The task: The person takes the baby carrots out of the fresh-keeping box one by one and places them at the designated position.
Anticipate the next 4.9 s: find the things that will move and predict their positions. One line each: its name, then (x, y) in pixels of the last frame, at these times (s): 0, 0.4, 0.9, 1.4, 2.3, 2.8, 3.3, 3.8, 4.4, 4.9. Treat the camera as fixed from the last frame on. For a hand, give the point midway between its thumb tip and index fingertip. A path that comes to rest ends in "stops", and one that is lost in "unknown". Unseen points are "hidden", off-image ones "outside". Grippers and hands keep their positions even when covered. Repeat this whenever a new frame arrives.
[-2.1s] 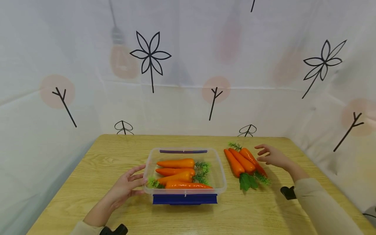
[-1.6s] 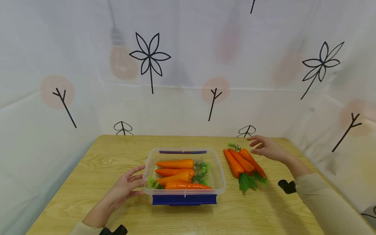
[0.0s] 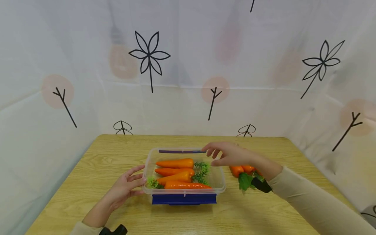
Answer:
orange toy carrot: (184, 186) (184, 186) (184, 186) (183, 185) (189, 179) (201, 174) (215, 167) (229, 160) (252, 156) (264, 158)
right hand: (211, 159) (200, 172) (193, 183) (190, 189) (199, 181) (211, 177) (225, 171) (239, 165) (262, 158) (272, 159)

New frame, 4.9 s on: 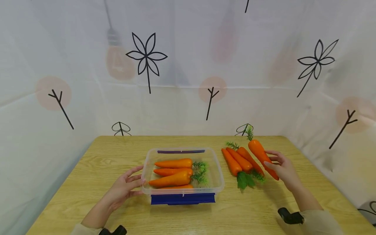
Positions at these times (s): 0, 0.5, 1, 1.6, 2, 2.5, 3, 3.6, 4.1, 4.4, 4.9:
right hand: (270, 157) (268, 158) (267, 161) (266, 153) (260, 144) (249, 138) (233, 136) (213, 137) (196, 147) (187, 156) (182, 174)

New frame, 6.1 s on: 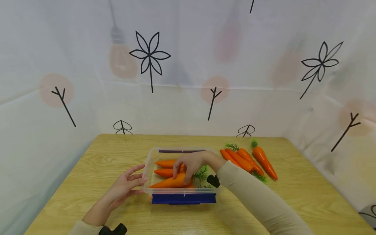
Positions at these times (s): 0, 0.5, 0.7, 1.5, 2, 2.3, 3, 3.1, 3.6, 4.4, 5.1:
light orange toy carrot: (173, 182) (176, 167) (180, 161) (201, 151) (221, 150) (230, 149) (251, 152) (253, 153) (264, 154) (276, 158) (269, 163)
right hand: (184, 182) (188, 170) (193, 166) (215, 159) (232, 158) (242, 159) (262, 160) (265, 161) (276, 162) (285, 165) (277, 169)

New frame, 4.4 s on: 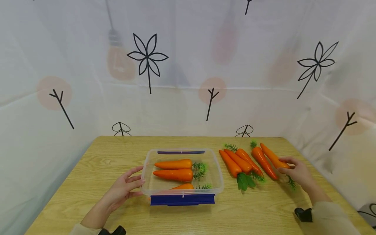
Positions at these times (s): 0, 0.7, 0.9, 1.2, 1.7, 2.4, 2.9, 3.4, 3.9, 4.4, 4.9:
light orange toy carrot: (274, 158) (267, 163) stops
right hand: (284, 165) (276, 168) (277, 164) (277, 157) (264, 149) (239, 146) (223, 148) (207, 150) (192, 154) (182, 165) (183, 179)

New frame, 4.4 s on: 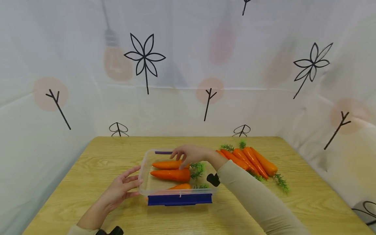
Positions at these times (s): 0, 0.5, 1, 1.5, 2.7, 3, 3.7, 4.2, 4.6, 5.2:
dark orange toy carrot: (173, 175) (170, 176) (170, 176) (169, 166) (200, 148) (209, 147) (232, 151) (251, 151) (263, 152) (273, 154)
right hand: (180, 165) (181, 179) (180, 178) (180, 168) (210, 156) (219, 156) (242, 160) (260, 160) (272, 159) (282, 161)

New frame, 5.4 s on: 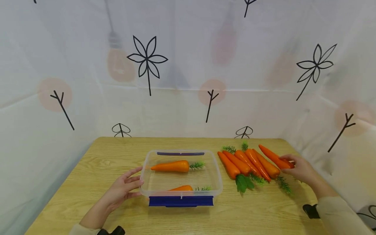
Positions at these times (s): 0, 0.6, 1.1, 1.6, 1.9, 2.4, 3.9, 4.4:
dark orange toy carrot: (276, 159) (274, 163) (276, 163) (277, 166) stops
right hand: (286, 165) (286, 171) (287, 164) (276, 157) (265, 153) (250, 150) (197, 152) (186, 158)

